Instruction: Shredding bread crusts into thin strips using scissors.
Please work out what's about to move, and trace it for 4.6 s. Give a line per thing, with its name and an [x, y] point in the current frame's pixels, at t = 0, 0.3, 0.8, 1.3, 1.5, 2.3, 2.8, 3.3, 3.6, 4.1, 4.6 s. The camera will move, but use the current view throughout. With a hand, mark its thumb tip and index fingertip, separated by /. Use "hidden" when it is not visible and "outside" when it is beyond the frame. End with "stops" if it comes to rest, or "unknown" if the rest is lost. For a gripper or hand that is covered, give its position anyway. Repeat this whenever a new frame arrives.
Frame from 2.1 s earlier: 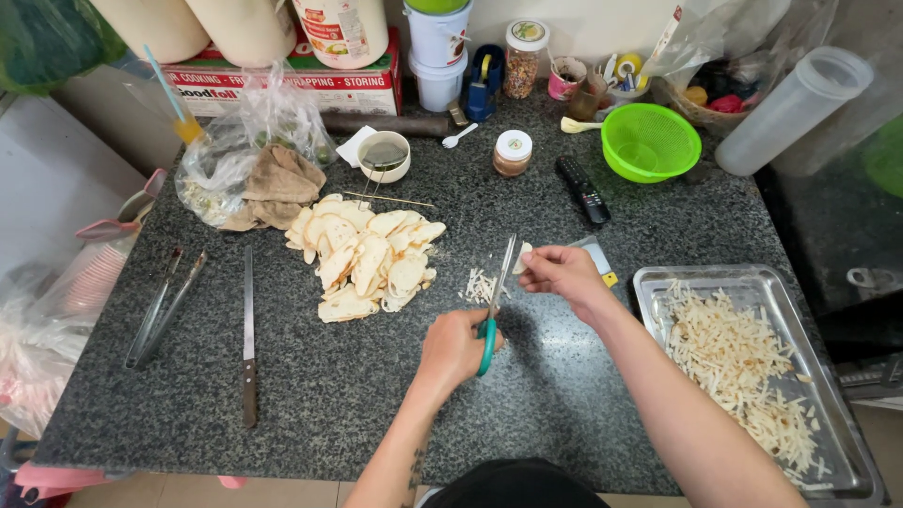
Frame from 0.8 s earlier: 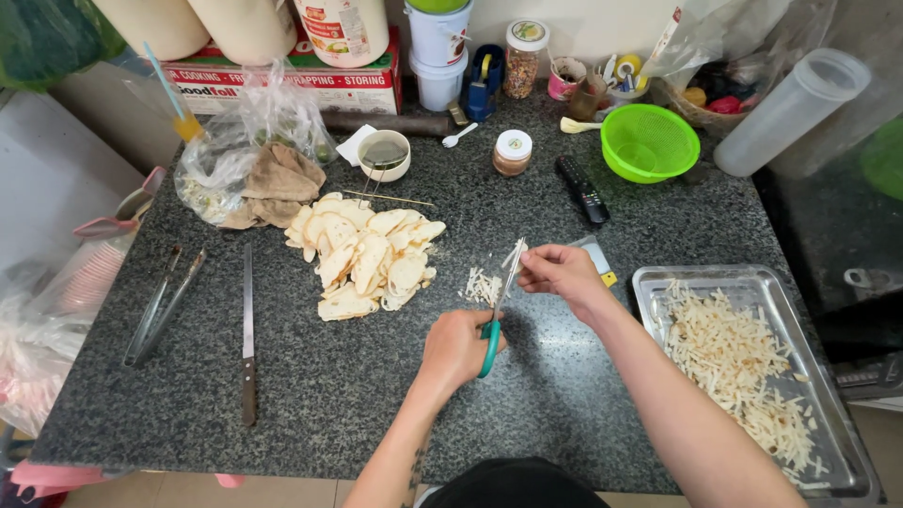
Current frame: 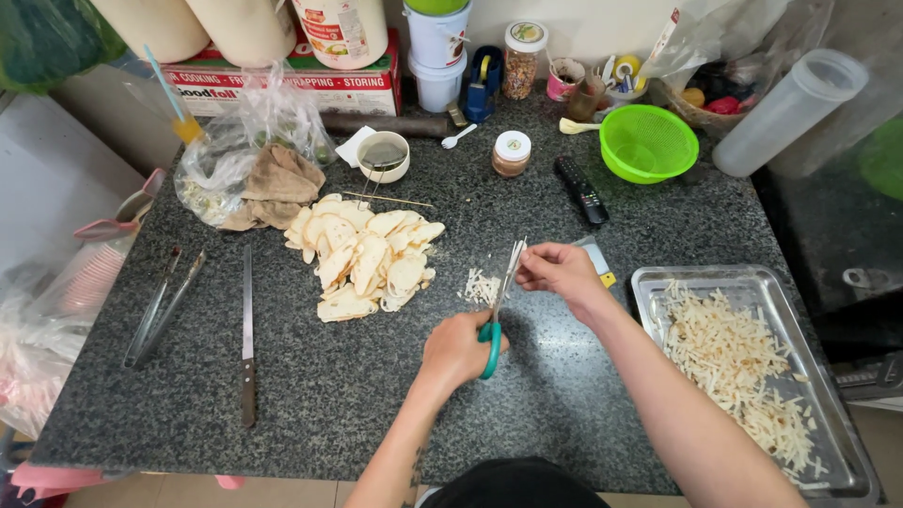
right hand: [522, 256]/[521, 257] [520, 259]/[518, 260] [520, 260]/[521, 263] [512, 270]/[513, 272] [514, 270]/[515, 273] [514, 262]/[513, 263] [516, 260]/[515, 261] [511, 267]/[512, 270] [513, 267]/[514, 270] [511, 274]/[511, 275] [520, 260]/[518, 261]

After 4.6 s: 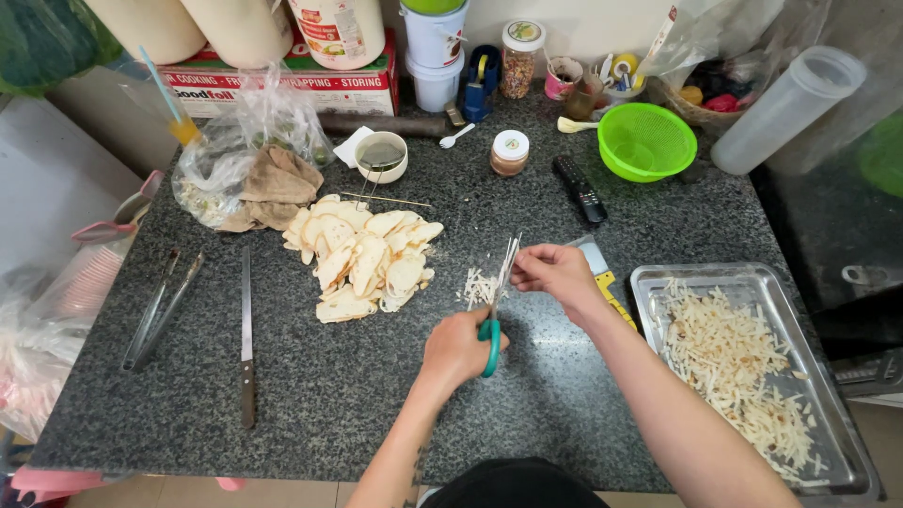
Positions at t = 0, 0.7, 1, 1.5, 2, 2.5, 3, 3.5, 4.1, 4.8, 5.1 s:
teal-handled scissors: [495, 309] [495, 305] [495, 305] [495, 303] [492, 306] [494, 305] [494, 307] [491, 305] [435, 310] [439, 300] [437, 296]
oval bread crust slices: [405, 270] [405, 270] [405, 270] [405, 270] [405, 270] [405, 270] [405, 270] [405, 270] [405, 270] [475, 221] [478, 212]
left hand: [500, 342]/[495, 329] [500, 337]/[496, 315] [500, 337]/[494, 337] [500, 332]/[494, 335] [498, 337]/[495, 326] [504, 337]/[496, 319] [503, 338]/[495, 337] [498, 340]/[493, 329] [453, 344]/[450, 315] [457, 323]/[453, 297] [455, 314]/[452, 293]
right hand: [518, 259]/[516, 259] [513, 258]/[513, 260] [515, 258]/[513, 261] [511, 264]/[510, 266] [518, 256]/[517, 257] [517, 260]/[513, 260] [517, 259]/[513, 261] [523, 260]/[518, 263] [527, 251]/[526, 248] [481, 257]/[483, 209] [489, 241]/[494, 235]

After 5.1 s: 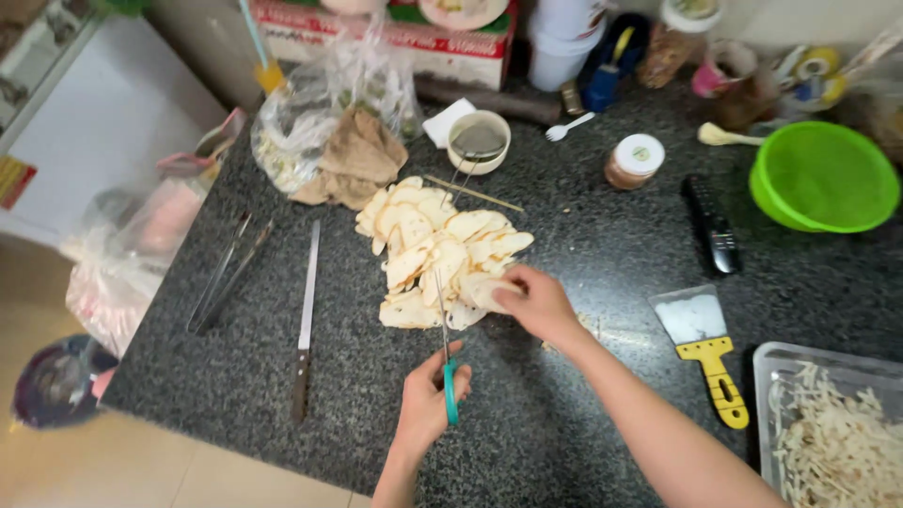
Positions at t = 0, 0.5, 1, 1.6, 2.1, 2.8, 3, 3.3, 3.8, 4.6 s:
teal-handled scissors: [447, 353] [467, 329] [486, 318] [492, 333] [502, 327] [497, 338] [497, 342] [505, 335] stops
oval bread crust slices: [488, 292] [557, 261] [571, 257] [545, 278] [544, 290] [547, 299] stops
left hand: [466, 373]/[463, 349] [481, 356]/[476, 335] [497, 350]/[487, 322] [499, 365]/[489, 331] [510, 360]/[503, 335] [507, 370]/[502, 358] [510, 370]/[496, 346] [515, 368]/[506, 341] [510, 370]/[508, 358] [512, 372]/[506, 344]
right hand: [500, 297]/[505, 290] [548, 261]/[554, 252] [558, 251]/[568, 242] [523, 277]/[529, 272] [524, 282]/[528, 282] [528, 288]/[532, 286] [531, 288]/[537, 283] [526, 295]/[531, 290] [524, 294]/[529, 292] [528, 288]/[532, 286]

